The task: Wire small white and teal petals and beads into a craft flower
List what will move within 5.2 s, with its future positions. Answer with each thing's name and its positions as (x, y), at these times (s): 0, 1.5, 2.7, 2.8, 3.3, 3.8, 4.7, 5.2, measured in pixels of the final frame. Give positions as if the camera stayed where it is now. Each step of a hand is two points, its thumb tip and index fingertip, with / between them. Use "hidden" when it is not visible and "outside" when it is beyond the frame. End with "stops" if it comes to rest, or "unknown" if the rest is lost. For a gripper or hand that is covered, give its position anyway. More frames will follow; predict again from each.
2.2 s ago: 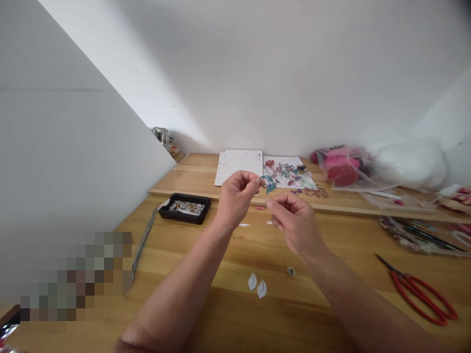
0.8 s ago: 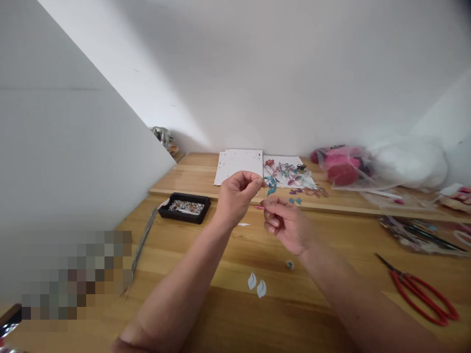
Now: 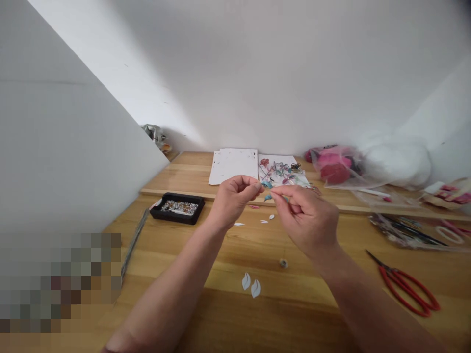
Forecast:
teal thread-wrapped petal strip on wire: (268, 190) (264, 190) (276, 199) (277, 199) (279, 202) (281, 202) (274, 200) (275, 193)
left hand: (263, 183)/(258, 188) (259, 185)/(255, 187) (269, 192)/(265, 196) (269, 193)/(266, 196) (271, 196)/(268, 197) (272, 195)/(269, 196) (267, 194)/(264, 196) (266, 186)/(263, 189)
right hand: (279, 194)/(273, 193) (262, 201)/(268, 207) (271, 192)/(274, 195) (271, 191)/(274, 195) (272, 189)/(275, 193) (272, 190)/(277, 192) (278, 194)/(276, 195) (267, 196)/(272, 197)

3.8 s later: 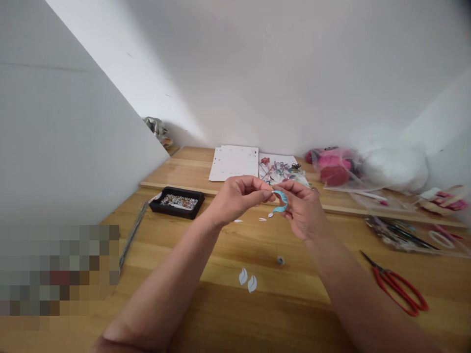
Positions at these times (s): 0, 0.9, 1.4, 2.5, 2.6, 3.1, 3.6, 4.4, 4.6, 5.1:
teal thread-wrapped petal strip on wire: (282, 200) (274, 198) (276, 191) (279, 202) (274, 193) (264, 184) (281, 206) (278, 213) stops
left hand: (273, 193)/(270, 194) (268, 192)/(265, 194) (267, 184)/(264, 187) (271, 195)/(268, 196) (265, 187)/(263, 189) (254, 181)/(255, 182) (273, 199)/(272, 201) (275, 200)/(272, 202) stops
right hand: (273, 188)/(277, 190) (279, 192)/(277, 193) (268, 194)/(272, 195) (270, 190)/(274, 192) (267, 194)/(272, 196) (258, 200)/(263, 207) (278, 186)/(278, 190) (277, 189)/(275, 190) stops

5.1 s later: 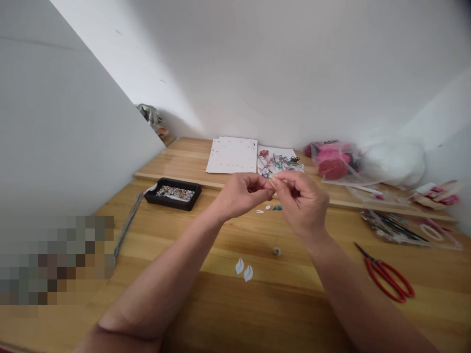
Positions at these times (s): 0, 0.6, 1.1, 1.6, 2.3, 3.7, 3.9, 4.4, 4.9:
teal thread-wrapped petal strip on wire: (277, 205) (279, 204) (285, 200) (271, 177) (270, 183) (281, 196) (289, 205) (273, 176) (268, 177)
left hand: (275, 193)/(270, 195) (276, 191)/(272, 194) (278, 192)/(272, 194) (262, 169)/(259, 173) (264, 179)/(260, 182) (273, 188)/(268, 191) (280, 196)/(275, 199) (265, 170)/(261, 176) (261, 173)/(258, 176)
right hand: (278, 181)/(274, 182) (279, 180)/(275, 181) (275, 177)/(278, 180) (261, 187)/(268, 191) (271, 191)/(271, 192) (283, 177)/(283, 183) (280, 177)/(281, 182) (265, 184)/(272, 190) (273, 183)/(275, 191)

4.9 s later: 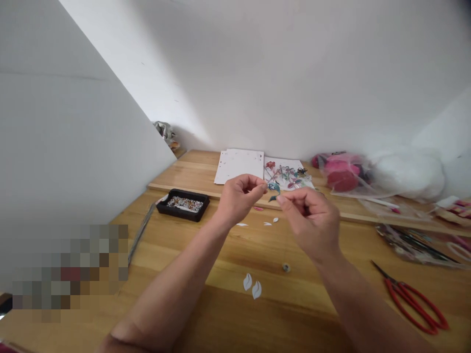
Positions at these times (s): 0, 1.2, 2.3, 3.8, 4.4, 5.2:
teal thread-wrapped petal strip on wire: (274, 190) (276, 190) (291, 218) (287, 208) (283, 194) (292, 215)
left hand: (268, 186)/(265, 188) (269, 186)/(265, 189) (288, 204)/(285, 210) (280, 200)/(275, 203) (274, 189)/(270, 192) (279, 206)/(281, 209)
right hand: (280, 196)/(282, 204) (285, 193)/(287, 199) (291, 188)/(289, 192) (293, 188)/(291, 192) (273, 199)/(279, 201) (287, 189)/(289, 193)

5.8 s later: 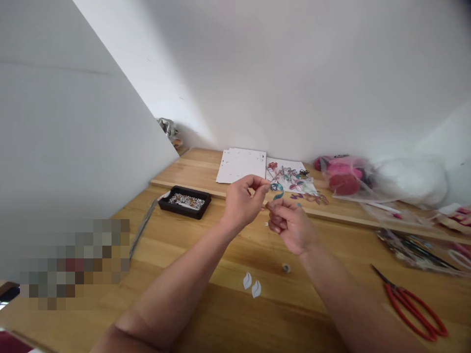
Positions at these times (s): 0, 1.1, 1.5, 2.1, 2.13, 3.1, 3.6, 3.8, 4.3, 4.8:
teal thread-wrapped petal strip on wire: (277, 190) (286, 196) (272, 191) (292, 212) (292, 210) (282, 221) (306, 289) (314, 314) outside outside
left hand: (267, 186)/(268, 187) (275, 190)/(274, 193) (261, 187)/(263, 189) (283, 203)/(281, 206) (283, 201)/(280, 204) (277, 217)/(272, 222) (301, 293)/(290, 284) (314, 330)/(300, 312) outside outside
right hand: (269, 204)/(276, 210) (277, 199)/(284, 203) (270, 203)/(276, 211) (288, 193)/(293, 197) (287, 194)/(292, 197) (268, 226)/(275, 228) (281, 279)/(287, 278) (288, 303)/(294, 300) outside/(302, 329) outside

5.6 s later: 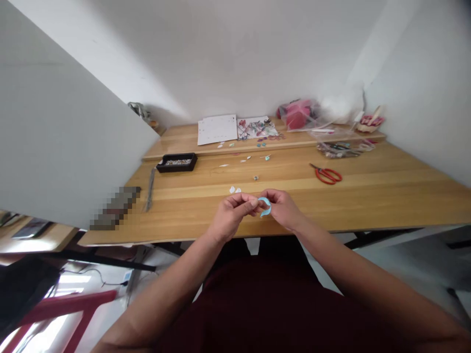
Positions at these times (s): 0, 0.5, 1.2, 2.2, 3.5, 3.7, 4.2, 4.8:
teal thread-wrapped petal strip on wire: (266, 206) (258, 190) (263, 195) (260, 196) (261, 198) (263, 198) (264, 203) (264, 204)
left hand: (259, 201)/(258, 205) (249, 189)/(247, 193) (253, 195)/(251, 197) (252, 196)/(250, 199) (255, 198)/(253, 201) (255, 198)/(254, 201) (256, 200)/(255, 204) (258, 201)/(257, 206)
right hand: (254, 201)/(260, 205) (270, 199)/(267, 197) (263, 206)/(264, 207) (264, 207)/(266, 203) (263, 206)/(263, 205) (265, 205)/(267, 208) (255, 212)/(261, 217) (252, 215)/(258, 217)

